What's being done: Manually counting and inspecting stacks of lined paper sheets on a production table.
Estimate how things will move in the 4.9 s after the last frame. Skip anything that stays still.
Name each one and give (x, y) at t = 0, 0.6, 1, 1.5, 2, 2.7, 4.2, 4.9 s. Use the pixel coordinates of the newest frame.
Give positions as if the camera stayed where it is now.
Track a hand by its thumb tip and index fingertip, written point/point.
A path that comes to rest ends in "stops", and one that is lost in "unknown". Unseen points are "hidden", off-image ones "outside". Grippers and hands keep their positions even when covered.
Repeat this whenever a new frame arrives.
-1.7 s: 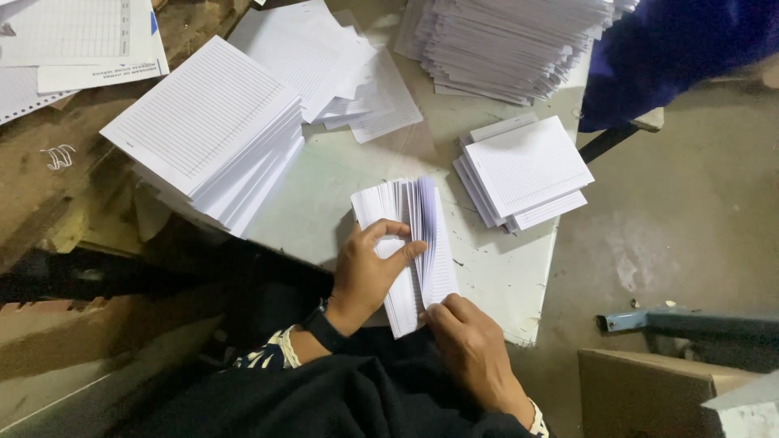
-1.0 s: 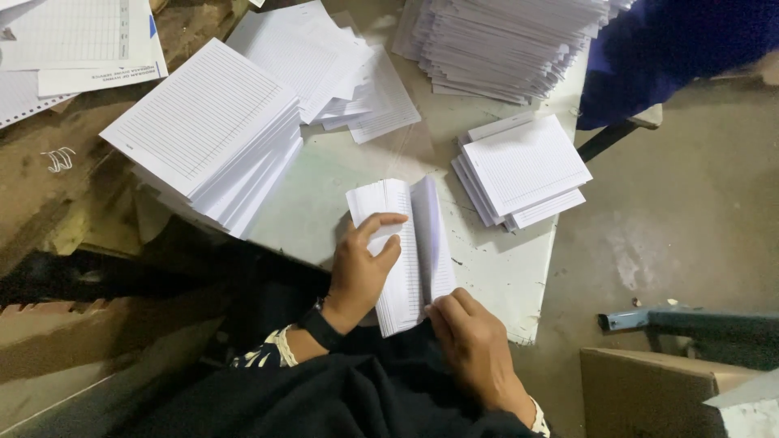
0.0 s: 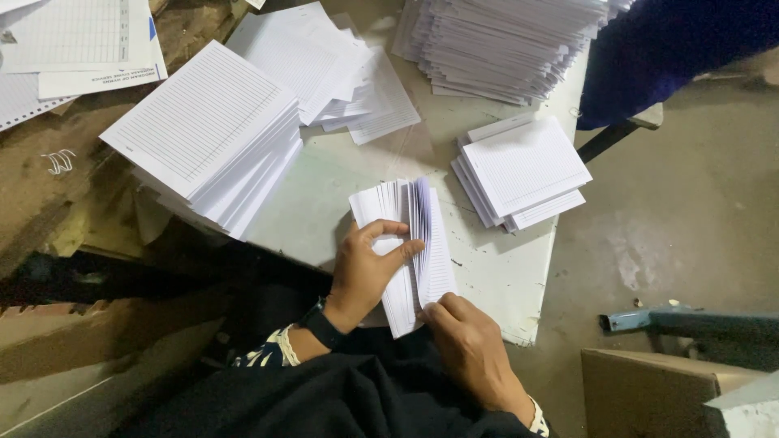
left hand: (420, 245)/(407, 232) (402, 240)/(396, 243) (399, 239)/(409, 224) (422, 246)/(408, 227) (417, 241)/(408, 236) (401, 238)/(409, 223) (414, 242)/(412, 225) (420, 246)/(409, 226)
right hand: (434, 317)/(428, 321) (433, 311)/(447, 315) (434, 324)/(426, 321) (434, 319)/(428, 321) (434, 319)/(427, 316) (430, 323)/(425, 324) stops

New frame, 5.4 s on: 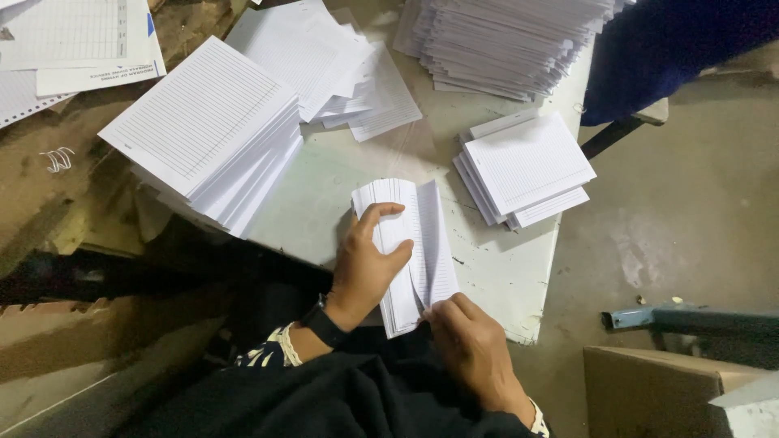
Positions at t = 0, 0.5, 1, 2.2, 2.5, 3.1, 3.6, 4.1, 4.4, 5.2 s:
thin bundle of lined paper sheets: (403, 252) (404, 252) (403, 252) (403, 254) (404, 254) (405, 254) (406, 255) (400, 265) (428, 238) (428, 252)
left hand: (407, 241)/(401, 212) (417, 241)/(412, 225) (419, 247)/(410, 226) (410, 245)/(413, 228) (411, 245)/(415, 227) (426, 252)/(415, 229) (409, 256)/(404, 215) (372, 245)/(358, 200) (373, 237)/(383, 218) (397, 263)/(379, 240)
right hand: (429, 316)/(437, 324) (423, 319)/(430, 322) (430, 316)/(440, 316) (440, 306)/(459, 323) (428, 316)/(434, 321) (431, 319)/(429, 322) (438, 313)/(462, 328) (428, 278)/(429, 258) (457, 269)/(457, 233) (445, 257)/(464, 228)

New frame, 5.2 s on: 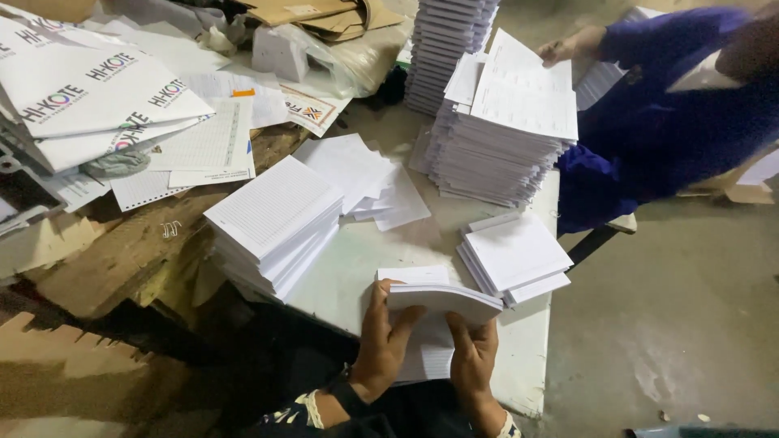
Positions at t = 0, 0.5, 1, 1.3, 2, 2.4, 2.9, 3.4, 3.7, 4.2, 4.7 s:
thin bundle of lined paper sheets: (441, 304) (442, 305) (433, 305) (446, 315) (487, 305) (536, 249) (522, 250) stops
thick stack of lined paper sheets: (417, 333) (417, 333) (417, 333) (417, 333) (417, 333) (417, 333) (417, 333) (417, 333) (417, 333) (439, 303) (439, 301)
left hand: (418, 307)/(406, 291) (415, 314)/(404, 290) (410, 308)/(398, 290) (423, 318)/(418, 306) (437, 342)/(430, 316) (394, 332)/(390, 315) (386, 330)/(382, 309) (378, 338)/(381, 324) (383, 357)/(372, 326) (397, 385)/(389, 345) (399, 385)/(387, 342)
right hand: (453, 315)/(467, 294) (449, 322)/(462, 304) (448, 324)/(450, 311) (463, 329)/(460, 314) (519, 321)/(520, 312) (563, 256)/(558, 248) (550, 251)/(549, 244) (551, 268)/(567, 261) (468, 373)/(473, 352) (464, 376)/(465, 359) (459, 371)/(467, 366)

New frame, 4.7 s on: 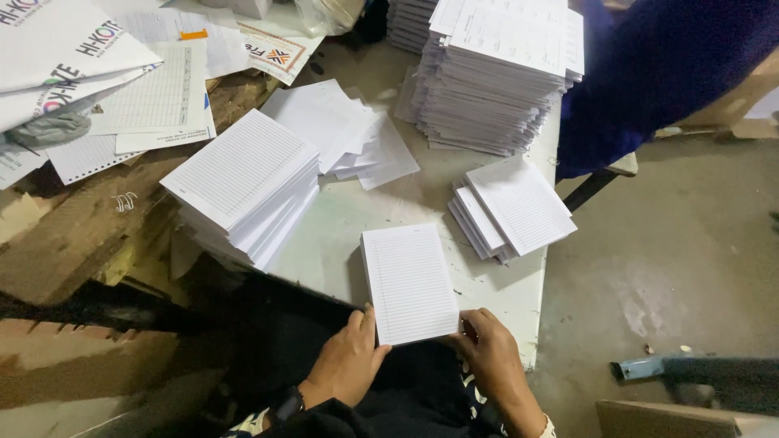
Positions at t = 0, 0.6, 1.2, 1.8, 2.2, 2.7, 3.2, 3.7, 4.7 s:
left hand: (387, 348)/(373, 306) (428, 280)/(430, 274) (426, 272)/(425, 270) (419, 268)/(417, 267) (414, 264)/(414, 261) (410, 262)/(412, 260) (407, 262)/(412, 261) (407, 261)/(410, 260) (433, 273)/(407, 243)
right hand: (448, 333)/(457, 326) (447, 333)/(454, 321) (456, 324)/(462, 333) (438, 322)/(451, 334) (439, 328)/(452, 337) (446, 320)/(460, 330) (439, 322)/(447, 331) (443, 322)/(461, 333) (443, 336)/(455, 342)

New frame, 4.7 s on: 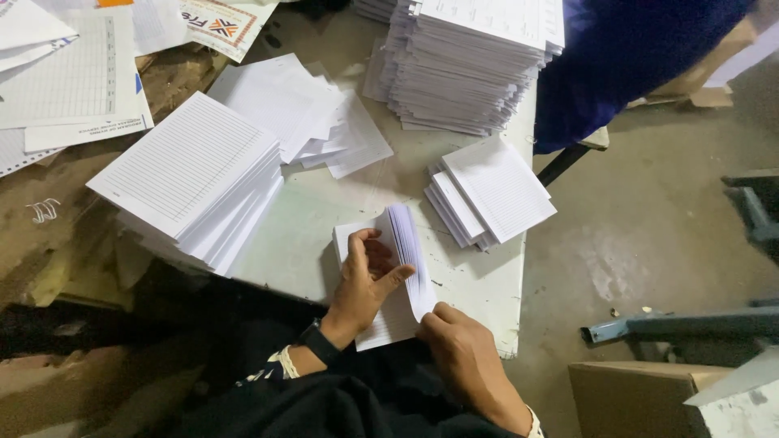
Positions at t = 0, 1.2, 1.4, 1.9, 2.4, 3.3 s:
left hand: (411, 272)/(382, 239) (410, 274)/(379, 233) (408, 274)/(377, 231) (387, 273)/(391, 238) (409, 269)/(385, 262) (409, 273)/(386, 261)

